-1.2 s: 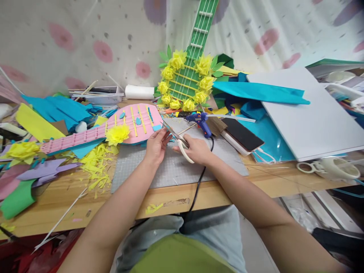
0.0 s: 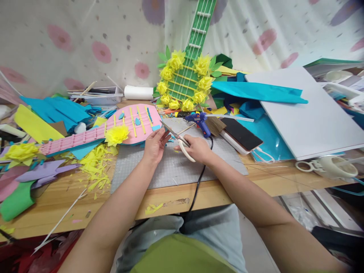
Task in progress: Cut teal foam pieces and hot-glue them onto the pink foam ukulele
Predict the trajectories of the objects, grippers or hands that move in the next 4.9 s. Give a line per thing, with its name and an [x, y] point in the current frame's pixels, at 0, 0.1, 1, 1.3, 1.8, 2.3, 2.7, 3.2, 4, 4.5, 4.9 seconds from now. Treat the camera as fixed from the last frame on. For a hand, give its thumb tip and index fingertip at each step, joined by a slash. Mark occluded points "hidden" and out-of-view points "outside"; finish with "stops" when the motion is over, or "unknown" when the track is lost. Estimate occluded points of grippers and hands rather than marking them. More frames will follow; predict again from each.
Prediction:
white-handled scissors: [181, 143] [181, 142] [189, 134] [189, 135] [188, 136] [187, 136] [187, 137] [186, 137] [189, 131] [193, 129] [190, 131]
small teal foam piece: [156, 128] [156, 128] [156, 128] [156, 128] [156, 128] [156, 128] [156, 128] [157, 128] [177, 142] [175, 137] [173, 139]
teal foam teardrop: [167, 133] [167, 132] hidden hidden hidden hidden hidden hidden [137, 129] stops
left hand: [166, 128]/[163, 129] [166, 128]/[164, 129] [145, 123]/[143, 119] [142, 123]/[139, 121] [147, 123]/[143, 122] [147, 121]/[143, 120] [142, 113]/[143, 112] [157, 130]/[154, 127] [180, 145]/[180, 139] [183, 137]/[176, 139] [179, 140]/[174, 139]
right hand: [175, 145]/[183, 147] [175, 145]/[182, 146] [183, 135]/[185, 137] [182, 136]/[185, 139] [181, 136]/[186, 141] [181, 138]/[187, 142] [181, 138]/[187, 142] [181, 138]/[185, 141] [178, 139]/[185, 136] [178, 133]/[187, 132] [177, 136]/[185, 134]

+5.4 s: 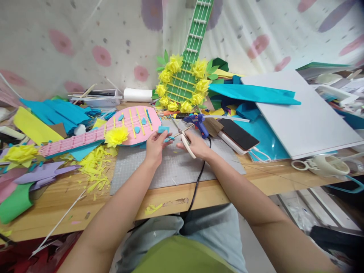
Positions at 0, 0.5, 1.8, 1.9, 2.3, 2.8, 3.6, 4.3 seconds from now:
left hand: [169, 131]/[166, 132] [168, 131]/[165, 131] [164, 129]/[160, 131] [164, 129]/[159, 131] [163, 129]/[158, 129] [166, 129]/[161, 133] [169, 132]/[165, 134] [168, 134]/[164, 135]
right hand: [175, 144]/[181, 141] [173, 150]/[178, 149] [174, 152]/[184, 149] [175, 152]/[184, 149] [176, 151]/[186, 149] [177, 150]/[187, 148] [182, 150]/[190, 148] [185, 150]/[192, 149]

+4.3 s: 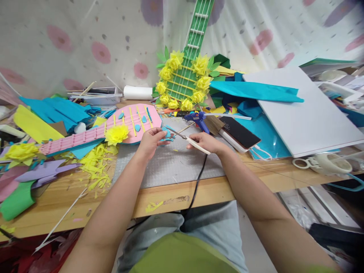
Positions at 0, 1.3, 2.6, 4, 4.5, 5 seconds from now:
white-handled scissors: [189, 140] [190, 129] hidden [185, 141] [186, 141] [188, 142]
right hand: [185, 148]/[193, 147] [185, 133]/[189, 140] unknown

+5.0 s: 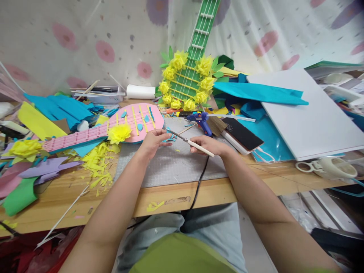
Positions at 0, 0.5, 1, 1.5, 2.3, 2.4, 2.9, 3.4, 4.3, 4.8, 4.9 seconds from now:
white-handled scissors: [191, 143] [192, 143] [191, 130] [191, 130] [192, 129] [192, 129] [189, 141] [188, 141] [192, 130] stops
small teal foam piece: [168, 131] [169, 133] [176, 137] [177, 138] [177, 136] [177, 136] [170, 134] [167, 134] [176, 138] [176, 134] [174, 134]
left hand: [174, 135]/[168, 137] [174, 137]/[168, 138] [179, 138]/[175, 140] [181, 139]/[177, 142] [181, 136]/[178, 135] [180, 135]/[177, 134] [173, 137]/[172, 134] [173, 136]/[173, 136] [179, 136]/[175, 136] stops
right hand: [188, 151]/[192, 150] [189, 151]/[195, 150] [180, 141]/[184, 138] [178, 142]/[185, 136] [178, 137]/[186, 134] [178, 137]/[185, 135] [184, 149]/[191, 143] [183, 148]/[193, 144] [178, 140]/[183, 139] stops

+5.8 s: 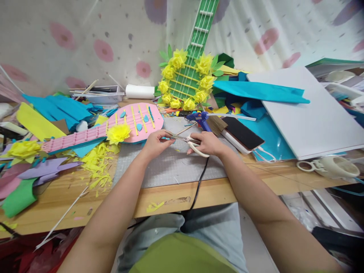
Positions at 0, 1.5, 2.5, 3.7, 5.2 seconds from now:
white-handled scissors: [189, 143] [188, 142] [190, 131] stops
small teal foam piece: [167, 138] [170, 135] [173, 136] [176, 138] [144, 117]
left hand: [176, 141]/[176, 140] [175, 138]/[174, 137] [178, 135]/[174, 136] [178, 134]/[173, 133] [147, 120]/[144, 115]
right hand: [186, 152]/[194, 146] [183, 151]/[193, 146] [181, 134]/[183, 138] [178, 138]/[183, 136] [181, 141]/[185, 138]

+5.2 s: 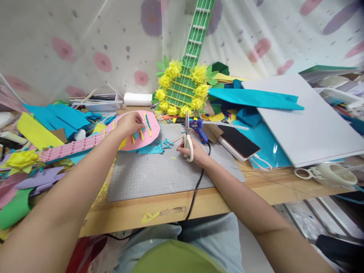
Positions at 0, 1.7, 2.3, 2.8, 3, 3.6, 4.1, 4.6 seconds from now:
right hand: [177, 149]/[181, 146] [178, 149]/[181, 147] [177, 149]/[181, 147] [183, 143]/[188, 143] [183, 144]/[188, 142] [186, 144]/[188, 140] stops

